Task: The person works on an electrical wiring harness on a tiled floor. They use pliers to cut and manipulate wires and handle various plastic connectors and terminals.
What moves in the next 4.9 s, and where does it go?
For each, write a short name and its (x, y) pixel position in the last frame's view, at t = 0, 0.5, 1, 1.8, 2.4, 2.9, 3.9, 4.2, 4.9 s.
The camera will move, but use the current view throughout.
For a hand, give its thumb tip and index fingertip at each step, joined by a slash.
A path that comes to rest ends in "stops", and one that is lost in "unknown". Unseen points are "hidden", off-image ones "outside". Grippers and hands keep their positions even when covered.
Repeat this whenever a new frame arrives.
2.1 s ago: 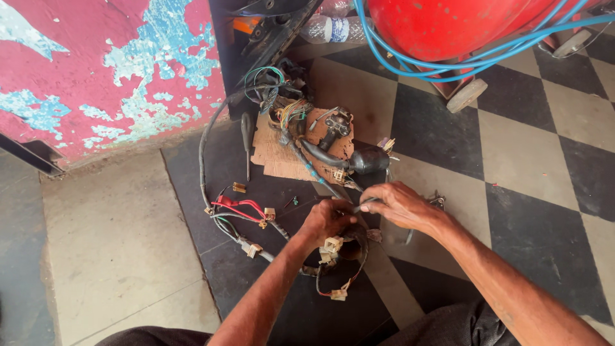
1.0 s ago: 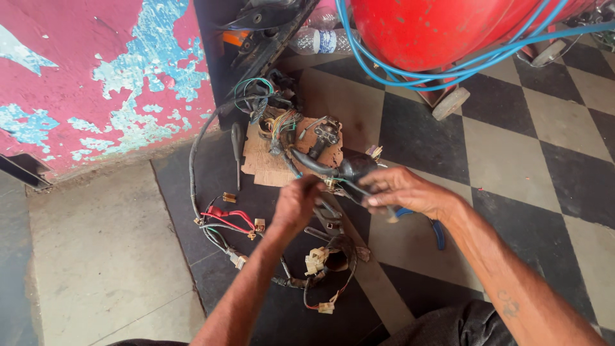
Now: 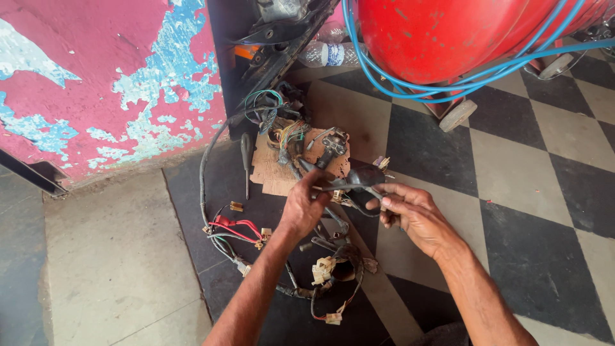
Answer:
blue-handled pliers: (421, 222) (421, 222) (421, 222) (433, 219) (434, 229) (380, 233) (363, 232) (364, 230) (374, 247)
short black sleeved wire: (351, 187) (362, 186) (367, 186) (318, 174) (339, 181) (331, 178) (348, 187) (365, 185) (356, 200)
left hand: (330, 191)/(333, 178) (345, 192)/(344, 205) (333, 191)/(340, 212) (314, 190)/(316, 198) (324, 194)/(327, 199) (328, 204)/(327, 202) (338, 211)/(339, 210) (339, 208)/(345, 209) (340, 205)/(341, 203)
right hand: (384, 200)/(374, 191) (390, 190)/(382, 179) (409, 176)/(404, 168) (426, 231)/(448, 222) (431, 240)/(427, 228) (365, 204)/(357, 221) (345, 202)/(344, 209) (352, 197)/(354, 205) (345, 221)/(345, 213)

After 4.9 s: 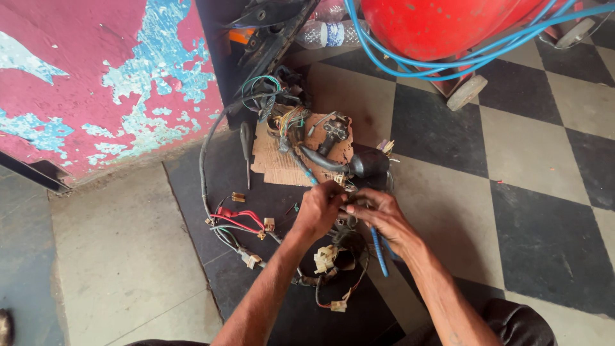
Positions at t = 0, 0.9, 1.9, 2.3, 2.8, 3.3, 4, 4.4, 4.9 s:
wiring harness with plastic connectors: (311, 179) (311, 179) (311, 179) (318, 168) (325, 172) (324, 173) (366, 178) (369, 182) (373, 190)
blue-handled pliers: (375, 240) (376, 241) (392, 232) (415, 230) stops
short black sleeved wire: (356, 192) (338, 202) (355, 177) (351, 181) (356, 199) stops
left hand: (341, 197)/(343, 195) (323, 187)/(327, 186) (336, 198)/(340, 185) (335, 208)/(339, 182) (339, 230)/(336, 218) (332, 237)/(335, 226) (297, 250)/(306, 238) (303, 249)/(309, 231) (278, 222)/(260, 223)
right hand: (348, 213)/(348, 205) (356, 215)/(357, 214) (384, 210)/(394, 207) (343, 222)/(348, 208) (342, 216)/(347, 211) (346, 228)/(349, 217) (346, 217)/(350, 209) (350, 220)/(349, 209) (368, 222)/(380, 202)

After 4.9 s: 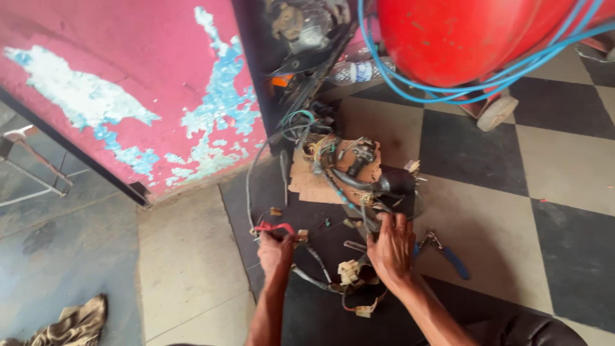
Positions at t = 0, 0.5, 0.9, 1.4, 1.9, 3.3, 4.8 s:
wiring harness with plastic connectors: (344, 199) (314, 197) (312, 198) (301, 184) (295, 184) (294, 192) (289, 194)
short black sleeved wire: (364, 216) (364, 216) (313, 225) (326, 202) (316, 197) (313, 201) (308, 204)
left hand: (290, 235)/(274, 236) (291, 220)/(288, 210) (303, 220)/(302, 211) (317, 222)/(316, 217) (319, 221)/(325, 215) (319, 206)/(319, 203) (315, 212)/(316, 205)
right hand: (368, 237)/(379, 218) (330, 247)/(331, 240) (327, 248)/(328, 237) (323, 203)/(329, 191) (319, 197)/(318, 189) (326, 206)/(323, 198) (318, 200)/(316, 193)

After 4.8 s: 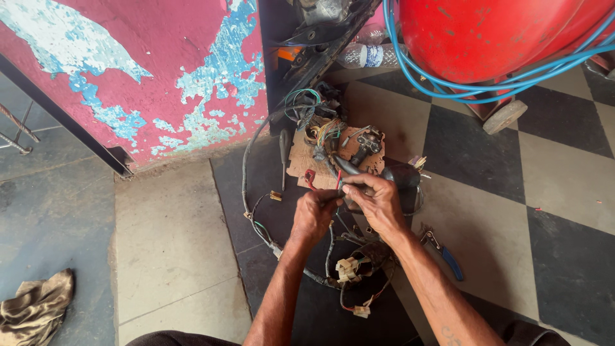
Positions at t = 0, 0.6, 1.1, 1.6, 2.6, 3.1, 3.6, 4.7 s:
short black sleeved wire: (346, 193) (346, 191) (350, 192) (353, 180) (352, 190) (349, 182) stops
left hand: (339, 201)/(340, 195) (345, 198)/(345, 194) (347, 200)/(342, 198) (343, 204)/(343, 199) (344, 201)/(344, 195) (338, 209)/(343, 204) stops
right hand: (345, 189)/(343, 182) (344, 188)/(344, 185) (347, 192)/(345, 189) (348, 201)/(347, 198) (349, 198)/(347, 188) (355, 200)/(360, 211) (362, 193)/(358, 194) (354, 203)/(355, 200)

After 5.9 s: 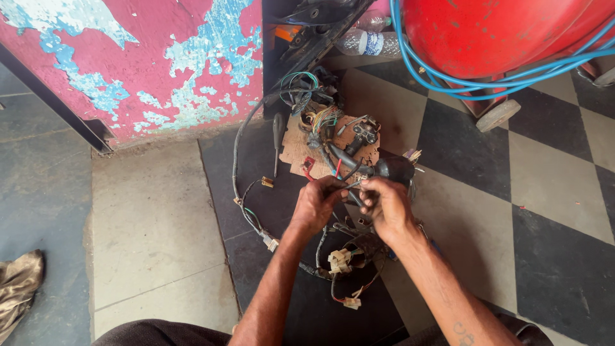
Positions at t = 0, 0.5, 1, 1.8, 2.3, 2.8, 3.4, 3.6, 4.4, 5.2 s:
wiring harness with plastic connectors: (339, 177) (344, 185) (348, 185) (346, 185) (350, 184) (341, 174) (342, 173) (341, 175) (342, 171) (349, 175)
blue-handled pliers: (420, 235) (420, 235) (420, 235) (420, 235) (420, 235) (425, 235) (377, 213) (364, 201) (367, 179) (380, 196)
short black sleeved wire: (354, 173) (353, 183) (355, 194) (360, 190) (356, 176) (349, 179) (349, 178) (349, 176) (358, 171) (369, 176)
left hand: (346, 193)/(344, 188) (327, 197)/(327, 193) (332, 209)/(327, 208) (337, 209)/(327, 198) (336, 193)/(328, 194) (327, 187)/(316, 187) (330, 181)/(319, 186) (331, 182)/(316, 183) (336, 188)/(337, 189) (333, 184)/(349, 185)
right hand: (364, 182)/(364, 187) (355, 179)/(354, 174) (362, 194)/(356, 186) (357, 210)/(351, 201) (401, 210)/(404, 198) (426, 251)/(440, 241) (367, 201)/(368, 218) (350, 196)/(365, 210) (341, 185)/(350, 194) (338, 194)/(336, 192)

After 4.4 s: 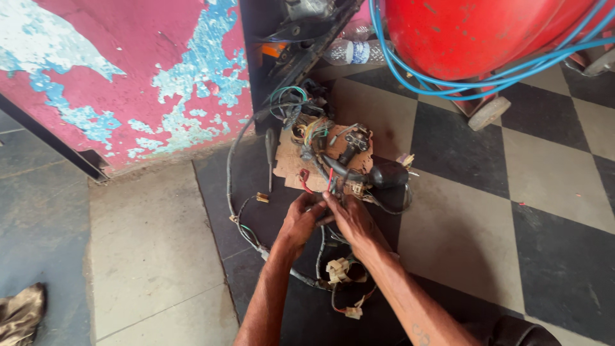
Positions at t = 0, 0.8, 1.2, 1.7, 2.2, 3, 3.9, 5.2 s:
blue-handled pliers: (337, 194) (351, 210) (367, 207) (362, 202) (335, 201) (300, 215) (284, 218) (278, 221)
short black sleeved wire: (343, 180) (354, 184) (333, 195) (345, 183) (345, 182) (340, 183) stops
left hand: (322, 199)/(324, 199) (318, 195)/(335, 195) (316, 206)/(315, 198) (325, 210)/(329, 199) (319, 199)/(315, 199) (315, 198)/(315, 203) (313, 197)/(315, 205) (313, 198)/(314, 194)
right hand: (326, 196)/(339, 203) (324, 206)/(323, 203) (366, 201)/(348, 201) (338, 215)/(333, 210) (333, 220)/(329, 208) (328, 222)/(333, 194) (332, 223)/(332, 192) (334, 221)/(334, 204)

